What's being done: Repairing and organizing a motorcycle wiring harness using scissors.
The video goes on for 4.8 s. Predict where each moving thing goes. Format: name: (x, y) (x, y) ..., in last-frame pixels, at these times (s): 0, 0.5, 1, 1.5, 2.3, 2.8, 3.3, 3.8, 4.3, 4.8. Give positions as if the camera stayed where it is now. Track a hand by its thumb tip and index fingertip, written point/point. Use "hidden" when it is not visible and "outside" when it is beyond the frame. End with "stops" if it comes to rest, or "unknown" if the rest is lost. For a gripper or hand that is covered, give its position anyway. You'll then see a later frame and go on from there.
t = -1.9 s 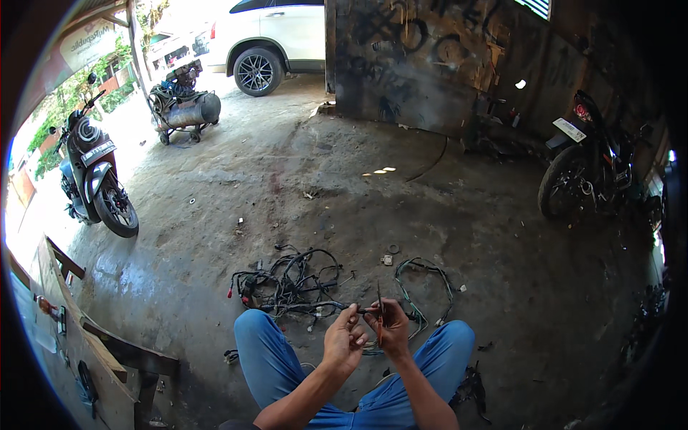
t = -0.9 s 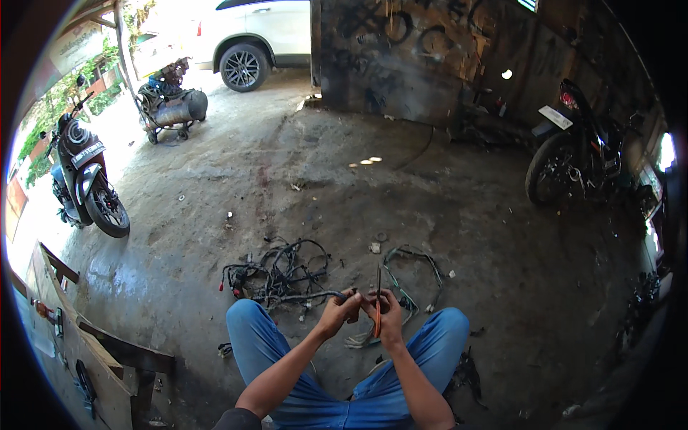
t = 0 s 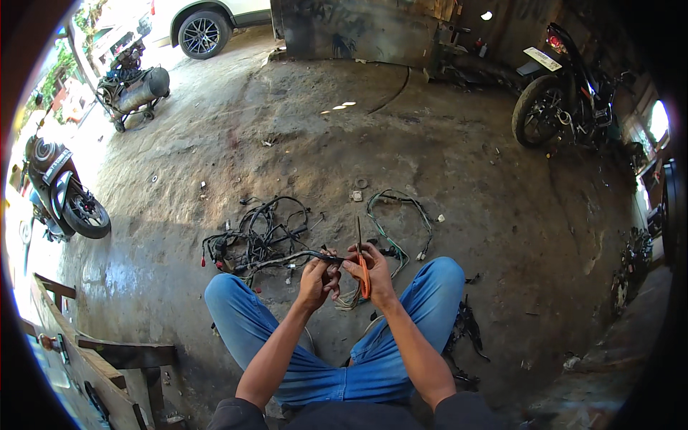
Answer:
left hand: (327, 255)/(335, 255) (319, 266)/(326, 271) (297, 263)/(310, 240) (325, 262)/(328, 243) (326, 256)/(327, 247) (299, 226)/(297, 221) (321, 280)/(322, 263) (327, 257)/(328, 251) (249, 184)/(270, 193) (332, 251)/(338, 259)

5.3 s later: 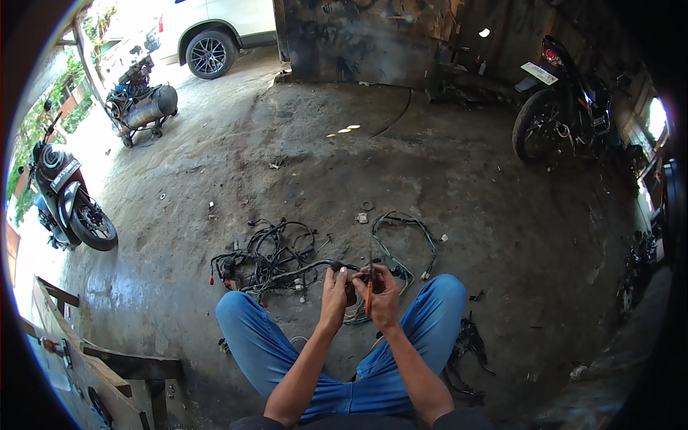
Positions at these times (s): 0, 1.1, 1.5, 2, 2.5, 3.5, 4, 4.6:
orange-handled scissors: (370, 286) (375, 323) (341, 319) (345, 324) (341, 319) (353, 315) (354, 327) (348, 329)
left hand: (342, 269)/(346, 274) (317, 270)/(324, 261) (319, 286)/(330, 279) (322, 288)/(332, 276) (327, 287)/(336, 276) (336, 290)/(345, 280) (335, 293)/(343, 286) (336, 294)/(343, 291)
right hand: (359, 283)/(366, 270) (392, 298)/(361, 316) (351, 297)/(328, 319) (353, 305)/(332, 328) (353, 299)/(330, 319) (355, 291)/(343, 311) (353, 308)/(344, 327) (355, 305)/(340, 325)

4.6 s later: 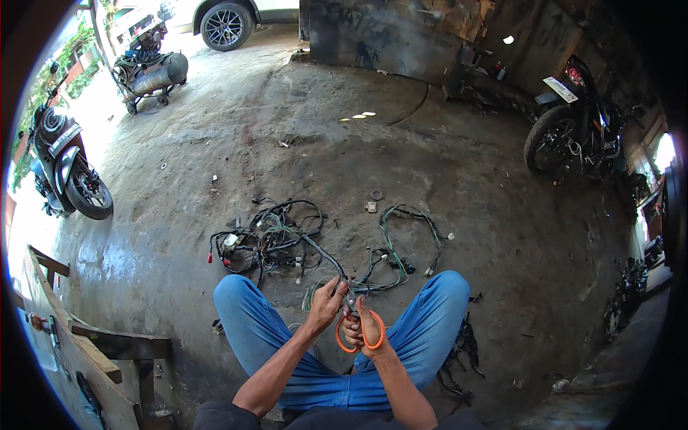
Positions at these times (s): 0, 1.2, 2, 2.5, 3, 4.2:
orange-handled scissors: (356, 320) (362, 321) (393, 241) (397, 276) (374, 257) (360, 310)
motorcycle wiring harness: (303, 243) (303, 247) (309, 263) (337, 247) (332, 245) (336, 241)
left hand: (346, 283)/(353, 281) (338, 277)/(347, 269) (372, 340)/(376, 329) (368, 297)/(362, 297) (357, 293)/(355, 301) (339, 281)/(340, 285)
right hand: (365, 297)/(348, 316) (365, 300)/(352, 320) (402, 222)/(391, 243) (389, 257)/(392, 267) (365, 249)/(369, 246) (362, 292)/(346, 307)

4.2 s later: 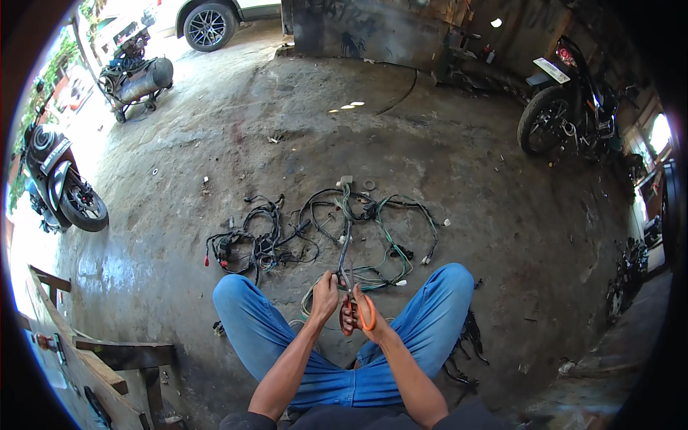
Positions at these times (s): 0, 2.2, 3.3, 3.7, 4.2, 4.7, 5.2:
orange-handled scissors: (357, 303) (366, 303) (363, 283) (366, 275) (372, 274) (364, 295) (381, 285)
motorcycle wiring harness: (328, 234) (343, 237) (338, 242) (336, 240) (334, 238) stops
left hand: (334, 275)/(335, 279) (359, 274)/(357, 284) (350, 279)/(355, 293) (351, 277)/(353, 292) (354, 280)/(359, 278) (358, 258)/(355, 258) (362, 269)/(364, 254)
right hand: (357, 285)/(342, 302) (376, 288)/(357, 299) (358, 271)/(365, 270) (355, 270)/(361, 263) (363, 266)/(371, 262) (354, 287)/(365, 281) (367, 279)/(374, 274)

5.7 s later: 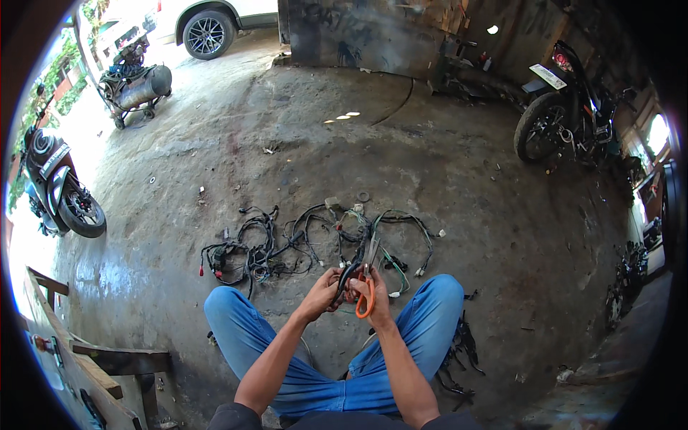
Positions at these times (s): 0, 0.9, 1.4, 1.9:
orange-handled scissors: (367, 284) (388, 285) (372, 297) (371, 292)
left hand: (343, 282)/(347, 275) (329, 269)/(336, 289) (342, 252)/(361, 265) (327, 233)/(339, 230)
right hand: (354, 280)/(358, 271) (377, 280)/(383, 273) (358, 293)/(364, 288) (365, 280)/(366, 281)

